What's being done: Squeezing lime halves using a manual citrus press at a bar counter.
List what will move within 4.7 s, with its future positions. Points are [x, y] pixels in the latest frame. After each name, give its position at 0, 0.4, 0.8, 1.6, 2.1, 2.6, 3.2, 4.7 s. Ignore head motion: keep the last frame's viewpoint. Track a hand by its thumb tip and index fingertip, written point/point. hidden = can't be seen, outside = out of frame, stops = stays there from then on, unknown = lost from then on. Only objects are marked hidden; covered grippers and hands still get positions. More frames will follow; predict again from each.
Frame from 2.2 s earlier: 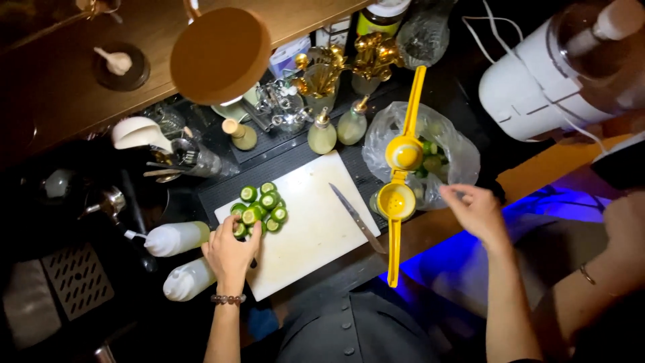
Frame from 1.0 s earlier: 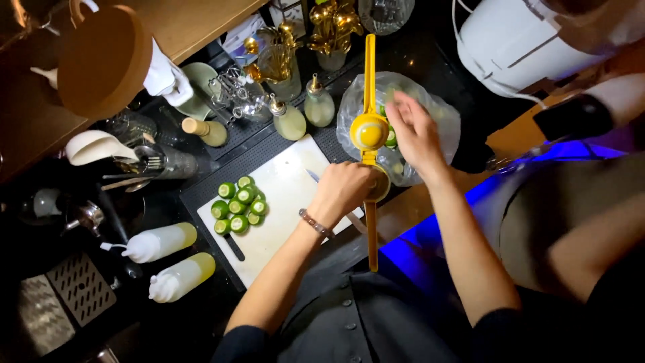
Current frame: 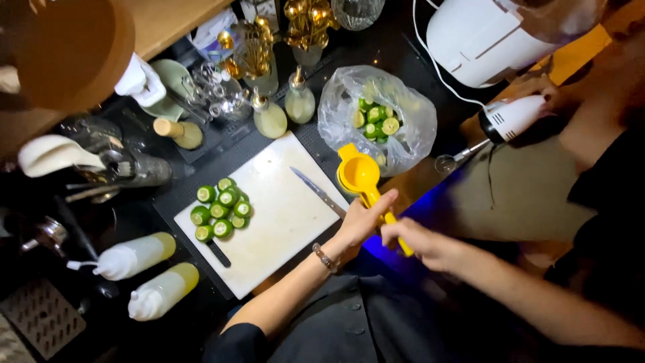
yellow citrus press: [367, 188] [372, 177] [372, 171] [349, 157] [344, 158] [344, 158] [344, 158] [362, 188]
left hand: [392, 193]/[390, 207] [394, 188]/[389, 207] [379, 193]/[385, 203] [373, 198]/[379, 208] [299, 202]/[294, 201] [239, 196]/[230, 185] [353, 177]/[349, 180] [374, 202]/[376, 211]
right hand: [382, 237]/[382, 237] [388, 218]/[396, 229] [396, 185]/[399, 206] [353, 181]/[374, 179] [381, 164]/[390, 131] [380, 191]/[389, 170] [392, 182]/[401, 162] [365, 238]/[366, 255]

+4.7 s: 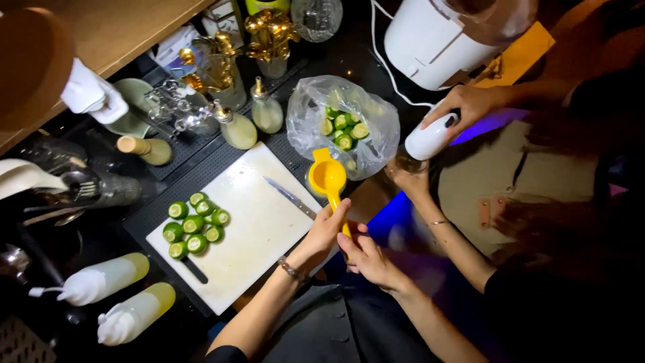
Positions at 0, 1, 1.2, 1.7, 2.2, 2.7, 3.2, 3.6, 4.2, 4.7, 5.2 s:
yellow citrus press: [331, 188] [321, 162] [319, 162] [321, 157] [321, 157] [321, 157] [321, 157] [321, 194] [333, 191] [330, 188] [321, 168]
green lime half: hidden hidden hidden hidden [203, 208] [267, 194] [331, 180] stops
left hand: [346, 201]/[350, 209] [347, 206]/[355, 209] [347, 208]/[352, 213] [269, 208]/[254, 192] [218, 207]/[203, 203] [338, 188]/[325, 187] [322, 213]/[318, 206] [339, 197]/[356, 210] [348, 193]/[354, 197] [350, 192]/[354, 213] [350, 204]/[354, 205]
right hand: [342, 237]/[345, 254] [321, 182]/[337, 178] [322, 185]/[338, 178] [366, 138]/[374, 122] [371, 194]/[375, 184] [374, 189]/[378, 181] [336, 69]/[313, 77] [362, 235]/[365, 206] [359, 233]/[353, 229] [363, 208]/[355, 221] [348, 154]/[335, 164]

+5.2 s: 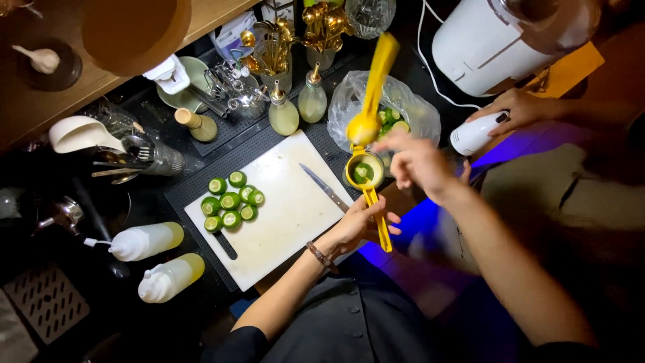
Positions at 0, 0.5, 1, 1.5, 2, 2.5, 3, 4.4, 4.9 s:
yellow citrus press: [361, 156] [359, 151] [355, 150] [355, 150] [355, 150] [366, 180] [375, 183] [362, 151] [356, 149]
green lime half: [256, 199] [256, 199] [245, 194] [300, 183] [357, 171] hidden hidden [364, 174] hidden
left hand: [381, 199]/[384, 201] [381, 200]/[386, 198] [250, 207]/[249, 194] [361, 184]/[358, 168] [343, 194]/[358, 208] [377, 186]/[385, 198] [394, 195]/[392, 198] [378, 206]/[384, 206] [233, 203]/[219, 196]
right hand: [390, 146]/[373, 155] [362, 180]/[373, 172] [392, 173]/[403, 158] [396, 196]/[403, 182] [376, 69]/[358, 74] [400, 224]/[399, 211] [382, 230]/[379, 239] [360, 181]/[366, 171] [386, 145]/[398, 133]

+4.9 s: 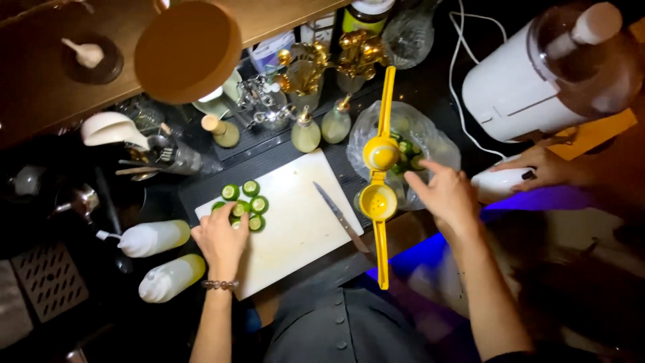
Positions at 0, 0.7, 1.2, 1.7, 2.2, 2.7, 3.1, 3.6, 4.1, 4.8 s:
yellow citrus press: [378, 183] [378, 183] [378, 183] [386, 217] [390, 220] [386, 215] [386, 208] [383, 182] stops
green lime half: [240, 209] [324, 205] [379, 203] [379, 203] [379, 203] [379, 203] [379, 203] [380, 202] hidden hidden
green lime half: [259, 205] [259, 205] [259, 205] [259, 205] [259, 205] [259, 205] [259, 205] [259, 205] [264, 203] [331, 203]
left hand: [248, 213]/[235, 205] [378, 215]/[377, 211] [346, 206]/[352, 215] [377, 224]/[403, 240] [409, 244]/[401, 239] [401, 224]/[395, 245] [393, 231]/[404, 238] [398, 229]/[407, 231] [271, 212]/[259, 201] [388, 212]/[378, 203]
right hand: [408, 178]/[422, 167] [433, 243]/[443, 232] [417, 135]/[414, 123] [398, 227]/[400, 216] [387, 269]/[387, 278] [389, 259]/[391, 267] [417, 218]/[411, 239] [376, 209]/[399, 210] [419, 182]/[436, 163] [421, 229]/[428, 215]

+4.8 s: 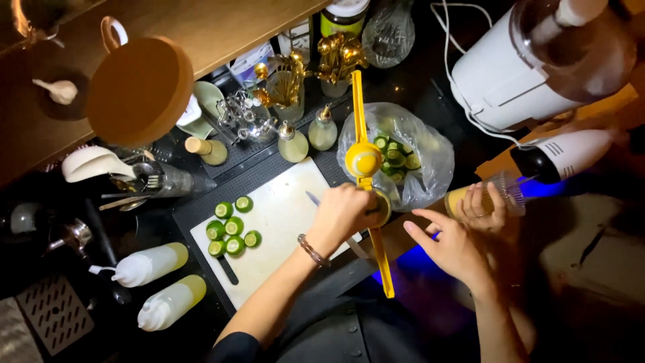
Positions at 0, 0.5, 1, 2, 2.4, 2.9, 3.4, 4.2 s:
yellow citrus press: [366, 186] [366, 186] [373, 222] [383, 215] [374, 200] [364, 195] [357, 192] [357, 192]
green lime half: [319, 211] [371, 206] [371, 206] [371, 206] [371, 206] [375, 209] hidden hidden
green lime half: [243, 204] [243, 204] [243, 204] [243, 204] [243, 204] [243, 204] [247, 211] [362, 211]
left hand: [374, 213]/[364, 205] [356, 214]/[352, 226] [388, 212]/[403, 221] [400, 217]/[396, 239] [396, 237]/[401, 235] [390, 246]/[394, 245] [251, 216]/[243, 206] [366, 237]/[362, 232]
right hand: [409, 227]/[415, 212] [386, 97]/[382, 95] [394, 254]/[415, 214] [404, 245]/[408, 260] [425, 180]/[395, 206] [374, 216]/[391, 210] [403, 190]/[418, 167] [379, 100]/[375, 97]

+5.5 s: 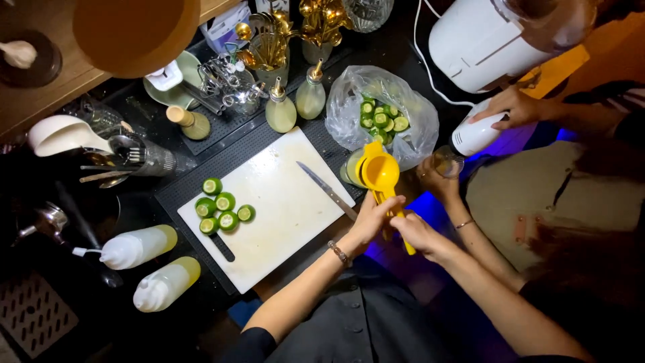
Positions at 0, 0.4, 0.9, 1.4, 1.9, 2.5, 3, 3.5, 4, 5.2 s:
yellow citrus press: [383, 187] [376, 177] [374, 167] [368, 147] [362, 152] [362, 152] [362, 152] [385, 177] [389, 173] [377, 143]
green lime half: [209, 226] [209, 226] [209, 226] [209, 226] [277, 202] [358, 173] [360, 174] hidden hidden [375, 161]
left hand: [397, 196]/[394, 195] [386, 183]/[390, 198] [375, 193]/[381, 202] [377, 198]/[381, 201] [234, 231]/[220, 218] [358, 191]/[350, 170] [346, 186]/[346, 192] [399, 182]/[399, 185] [402, 181]/[399, 196] [317, 200]/[311, 194]
right hand: [389, 222]/[385, 229] [390, 216]/[387, 230] [400, 163]/[385, 195] [359, 173]/[376, 170] [389, 147]/[402, 130] [404, 182]/[405, 175] [401, 75]/[382, 81] [406, 202]/[410, 193] [402, 209]/[401, 215] [376, 172]/[387, 160]

